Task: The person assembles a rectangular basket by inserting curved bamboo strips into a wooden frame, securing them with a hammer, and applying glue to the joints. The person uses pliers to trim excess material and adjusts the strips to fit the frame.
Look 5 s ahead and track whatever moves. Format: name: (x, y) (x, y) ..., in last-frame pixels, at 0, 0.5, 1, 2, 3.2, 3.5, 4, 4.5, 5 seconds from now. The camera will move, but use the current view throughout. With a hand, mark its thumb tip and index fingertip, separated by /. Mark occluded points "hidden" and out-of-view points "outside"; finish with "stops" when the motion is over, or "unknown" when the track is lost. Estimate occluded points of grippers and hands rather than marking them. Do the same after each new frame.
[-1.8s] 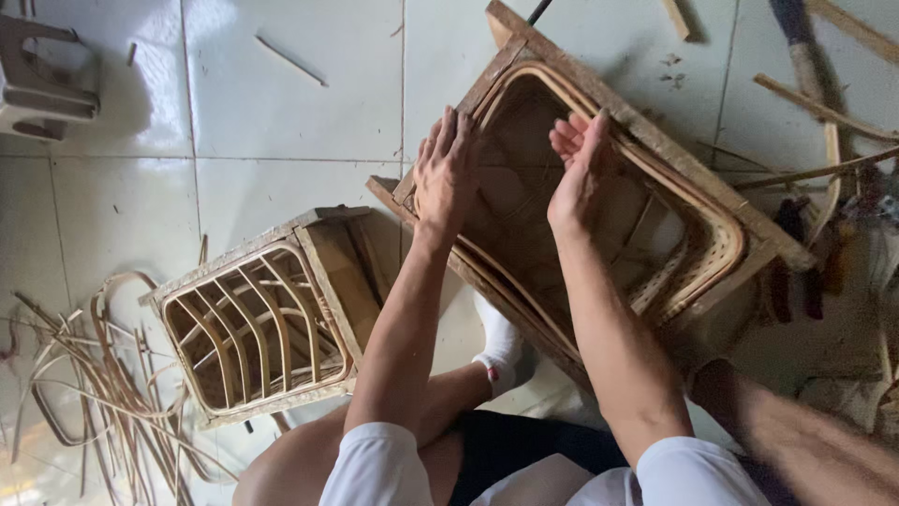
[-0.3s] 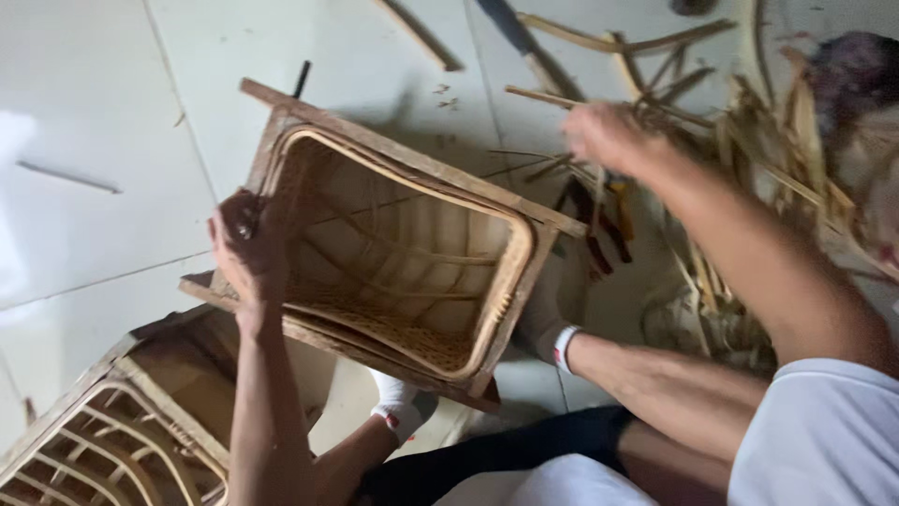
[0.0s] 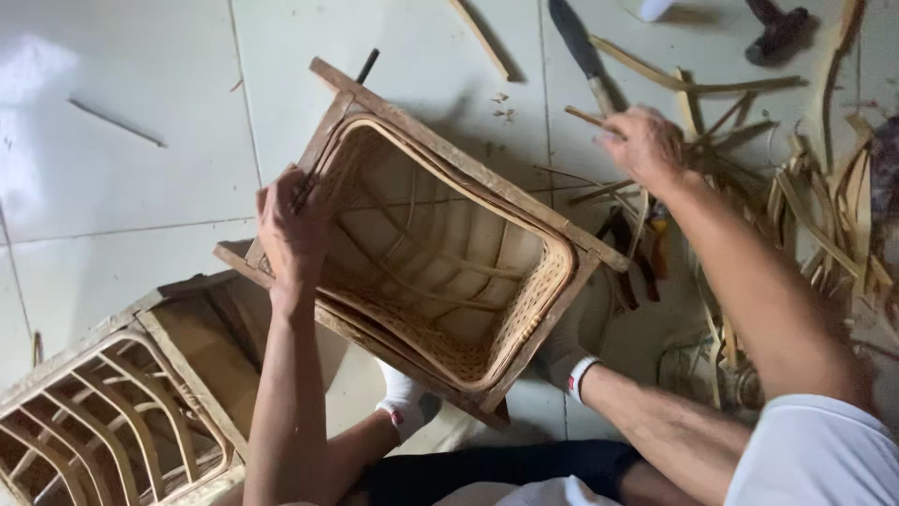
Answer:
wooden frame with woven basket: (428, 246) (416, 234) (409, 237) (412, 230) (429, 243) (439, 239) (444, 230) (473, 236) (419, 225)
curved bamboo strip: (649, 141) (663, 99) (591, 130) (446, 193) (462, 177) (471, 177) (466, 175) (427, 140) (427, 140)
left hand: (320, 193)/(302, 182) (309, 180)/(298, 158) (307, 175)/(296, 151) (316, 173)/(301, 140) (344, 185)/(339, 143) (404, 173)/(418, 140) (432, 179)/(429, 162) (320, 243)/(275, 195) (300, 258)/(280, 262)
right hand: (601, 154)/(607, 142) (607, 101)/(606, 105) unknown

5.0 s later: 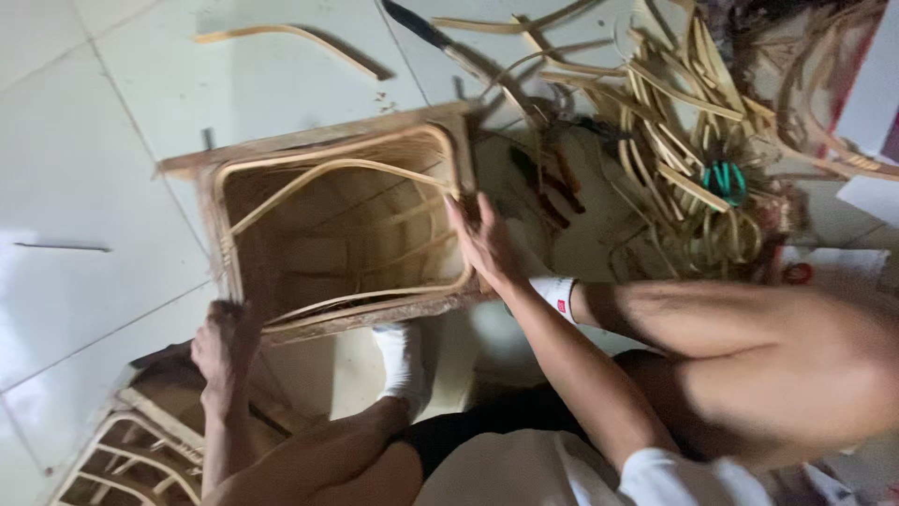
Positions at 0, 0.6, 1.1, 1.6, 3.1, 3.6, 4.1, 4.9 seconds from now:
wooden frame with woven basket: (344, 228) (339, 232) (353, 274) (339, 255) (286, 206) (378, 178) (376, 180) (361, 184)
hammer: hidden outside outside outside (373, 282) (332, 273) (313, 283) (293, 239)
left hand: (250, 300)/(235, 311) (267, 323)/(235, 331) (271, 347)/(242, 348) (273, 336)/(242, 343) (354, 270)/(320, 203) (288, 272)/(259, 278) (285, 277)/(258, 287) (269, 259)/(224, 260)
right hand: (453, 203)/(466, 205) (558, 22)/(567, 8) outside (617, 1)/outside (409, 254)/(413, 276) (336, 239)/(325, 261) (301, 246)/(303, 275) (284, 224)/(293, 243)

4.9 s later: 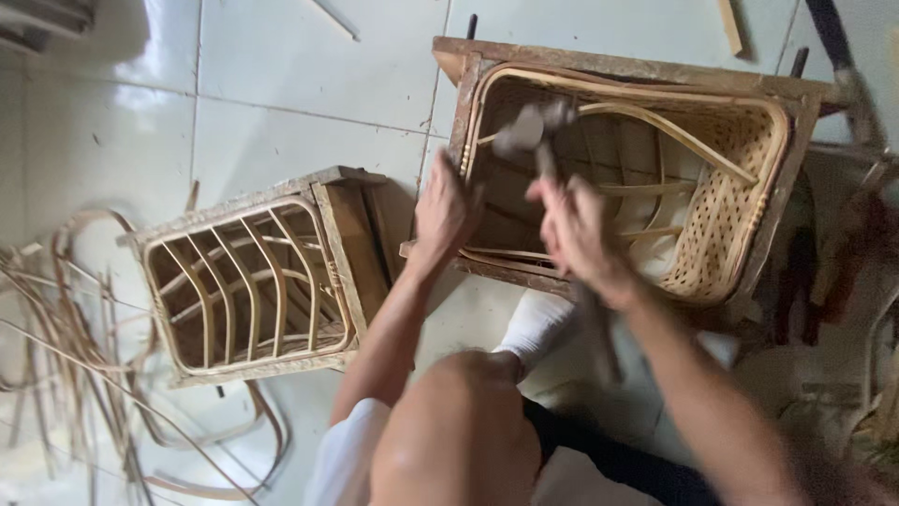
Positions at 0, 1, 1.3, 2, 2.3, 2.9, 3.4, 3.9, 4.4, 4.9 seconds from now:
wooden frame with woven basket: (625, 183) (630, 156) (647, 162) (606, 174) (609, 170) (610, 157) (617, 162) (610, 170) (603, 175) (588, 177)
hammer: (562, 211) (500, 239) (483, 256) outside (872, 302) (815, 339) (759, 353) (738, 364) stops
red-handled pliers: (794, 274) (794, 274) (794, 274) (794, 274) (794, 274) (794, 274) (794, 274) (794, 274) (820, 315) outside
left hand: (478, 183)/(440, 155) (494, 146)/(465, 134) (485, 136)/(477, 146) (590, 296)/(603, 245) (603, 299)/(595, 264) (609, 295)/(597, 251) (745, 237)/(724, 237) (732, 222)/(714, 222) (749, 226)/(723, 225) (746, 228)/(723, 228)
right hand: (554, 184)/(538, 203) (513, 258)/(512, 230) (481, 265)/(484, 235) outside (808, 283)/(794, 283) (784, 327)/(789, 315) (731, 350)/(747, 335) (750, 335)/(794, 314) (792, 337)/(815, 336) (854, 441)/(818, 417)

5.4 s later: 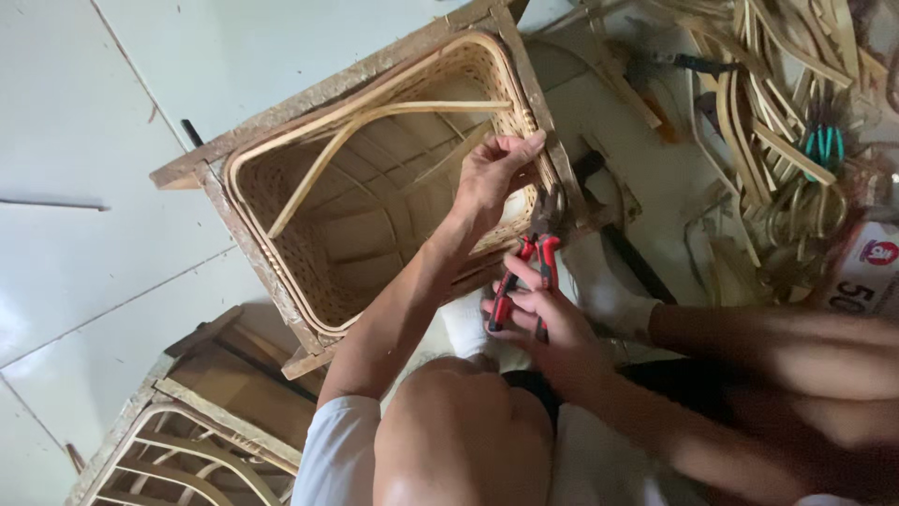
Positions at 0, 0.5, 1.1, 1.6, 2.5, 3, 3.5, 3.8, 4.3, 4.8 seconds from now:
wooden frame with woven basket: (393, 183) (390, 181) (387, 194) (390, 197) (412, 167) (408, 168) (402, 160) (405, 155) (407, 157) (413, 159)
red-handled pliers: (534, 264) (530, 260) (522, 268) (462, 123) (662, 110) (594, 128) stops
left hand: (532, 139)/(521, 150) (534, 140)/(520, 152) (491, 134)/(484, 134) (432, 81)/(399, 48) (336, 120)/(293, 75) (348, 112)/(309, 81) (345, 115)/(306, 86) (351, 118)/(303, 88) (350, 116)/(303, 94) (345, 109)/(318, 78)
right hand: (513, 334)/(504, 280) (523, 284)/(501, 271) (522, 301)/(500, 272) (483, 157)/(459, 140) (671, 148)/(696, 160) (554, 96)/(550, 95) (369, 58)/(369, 87) (374, 61)/(377, 95) (377, 60)/(375, 91) (377, 60)/(378, 85)

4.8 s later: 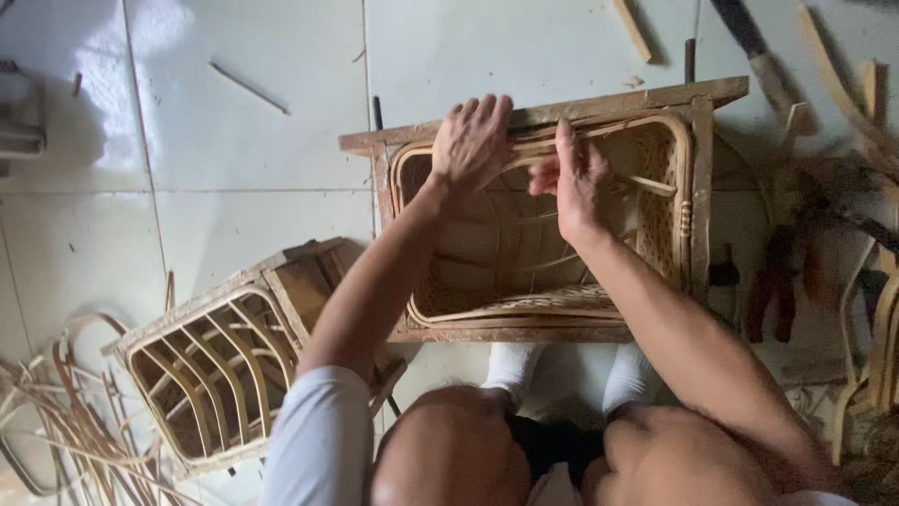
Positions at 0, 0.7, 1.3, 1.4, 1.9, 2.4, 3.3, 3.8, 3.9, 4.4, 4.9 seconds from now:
wooden frame with woven basket: (545, 214) (524, 226) (505, 218) (503, 217) (502, 218) (500, 225) (535, 224) (523, 211) (506, 201) (493, 189) (513, 208)
hammer: (725, 288) (704, 313) (693, 326) (690, 335) (783, 340) (641, 174) (691, 201) (747, 364) (740, 366) (714, 358) (714, 358)
left hand: (508, 138)/(500, 103) (538, 145)/(497, 102) (570, 139)/(542, 102) (572, 133)/(546, 103) (580, 128)/(547, 101) (578, 133)/(549, 99) (558, 126)/(563, 81) (397, 185)/(368, 179) (386, 180)/(361, 178) (379, 171)/(361, 170) (380, 179)/(367, 182)
right hand: (564, 121)/(551, 136) (563, 138)/(566, 108) (677, 355)/(705, 363) (670, 354)/(695, 343) (756, 336)/(768, 333) (661, 181)/(656, 173) (722, 191)/(724, 212) (721, 362)/(730, 357) (712, 365)/(723, 356) (770, 311)/(781, 297) (808, 262)/(851, 201)

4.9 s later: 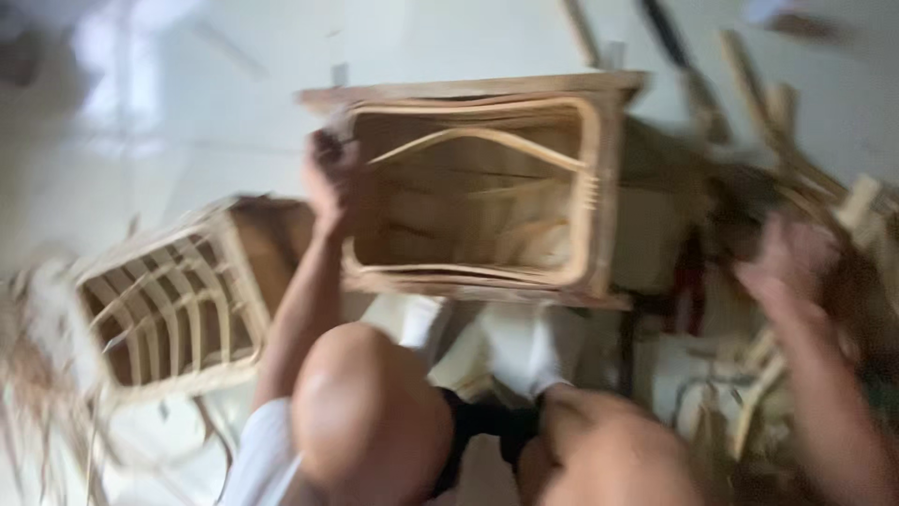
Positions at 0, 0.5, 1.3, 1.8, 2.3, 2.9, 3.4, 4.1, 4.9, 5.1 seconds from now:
wooden frame with woven basket: (475, 190) (469, 191) (477, 195) (482, 195) (501, 184) (518, 176) (511, 177) (518, 178) (518, 182) (518, 190)
red-handled pliers: (688, 281) (688, 281) (707, 280) (739, 241) (411, 161) (362, 140) (331, 141) (360, 144) (376, 143) (379, 151)
left hand: (349, 146)/(336, 147) (362, 148)/(343, 142) (363, 145)/(349, 138) (381, 146)/(360, 141) (385, 142)/(373, 135) (400, 139)/(378, 125) (400, 140)/(367, 118) (405, 139)/(373, 121) (401, 130)/(361, 109) (411, 138)/(376, 95)
right hand: (740, 268)/(777, 214) (734, 243)/(770, 206) (690, 318)/(730, 282) (711, 275)/(701, 267) (479, 203)/(472, 192) (443, 170)/(455, 170) (438, 163)/(458, 160) (446, 164)/(466, 169) (447, 163)/(453, 171) (440, 173)/(445, 179)

